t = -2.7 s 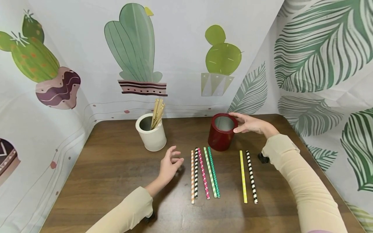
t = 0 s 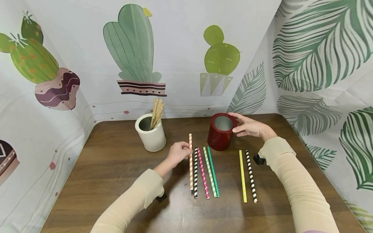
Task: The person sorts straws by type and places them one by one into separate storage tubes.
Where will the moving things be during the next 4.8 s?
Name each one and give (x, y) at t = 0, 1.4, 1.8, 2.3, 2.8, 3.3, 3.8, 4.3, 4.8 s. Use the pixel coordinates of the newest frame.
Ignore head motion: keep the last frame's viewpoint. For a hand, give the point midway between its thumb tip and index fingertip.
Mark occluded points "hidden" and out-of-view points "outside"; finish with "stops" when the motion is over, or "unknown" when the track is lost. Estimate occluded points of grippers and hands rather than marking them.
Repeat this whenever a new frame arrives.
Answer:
orange and white striped straw: (191, 162) (203, 109) (212, 113) (215, 119) stops
left hand: (192, 149) (199, 103) (209, 107) (215, 115) (218, 120) (213, 120) (205, 128) (199, 140) (197, 152)

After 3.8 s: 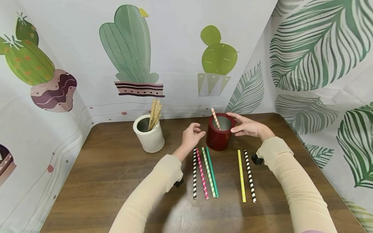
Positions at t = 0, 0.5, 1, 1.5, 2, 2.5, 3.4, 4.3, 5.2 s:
black and white striped straw: (195, 173) (195, 173) (195, 173) (195, 173) (195, 173) (193, 172) (192, 157) (198, 122) (204, 106)
left hand: (203, 129) (198, 140) (195, 153) (195, 157) (196, 159) (196, 159) (194, 143) (194, 108) (197, 96)

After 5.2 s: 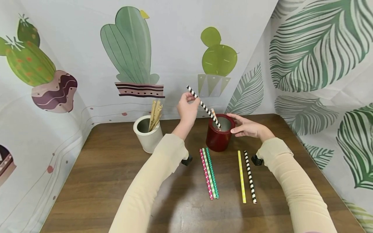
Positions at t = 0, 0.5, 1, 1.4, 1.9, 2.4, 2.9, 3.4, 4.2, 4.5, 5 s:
black and white striped straw: (204, 107) (208, 113) (212, 119) (212, 120) (214, 122) (216, 126) stops
left hand: (197, 97) (203, 105) (209, 113) (212, 119) (215, 123) (212, 122) (206, 131) (204, 140) (204, 155) (204, 158) (204, 159)

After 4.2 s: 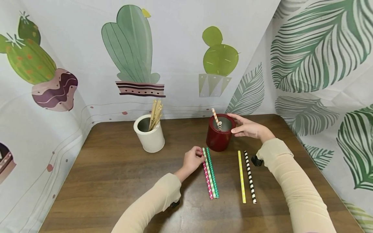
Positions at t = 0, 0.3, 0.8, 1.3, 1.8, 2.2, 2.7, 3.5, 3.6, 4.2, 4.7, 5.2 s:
pink patterned straw: (207, 174) (207, 174) (206, 174) (202, 173) (202, 173) (200, 171) (199, 165) (204, 138) (205, 135) (204, 117) (200, 112) (204, 115)
left hand: (204, 155) (204, 157) (204, 159) (202, 160) (203, 161) (201, 157) (197, 151) (198, 127) (198, 123) (195, 109) (192, 107) (198, 109)

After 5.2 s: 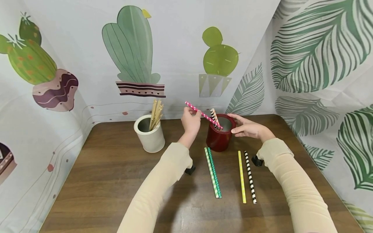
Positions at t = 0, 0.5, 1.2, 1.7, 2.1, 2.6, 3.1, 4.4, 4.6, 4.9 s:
pink patterned straw: (204, 115) (209, 119) (212, 120) stops
left hand: (198, 109) (203, 113) (211, 118) (211, 122) (210, 125) (207, 134) (207, 144) (208, 154) stops

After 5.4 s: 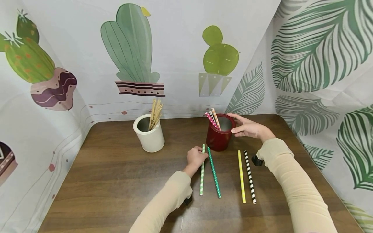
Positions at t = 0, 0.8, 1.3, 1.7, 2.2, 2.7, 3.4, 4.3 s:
light green and white striped straw: (202, 170) (204, 151) (200, 134) (198, 123) (197, 115) (202, 115) (208, 118) (214, 124)
left hand: (205, 153) (200, 134) (193, 119) (188, 110) (185, 105) (192, 105) (203, 112) (213, 121)

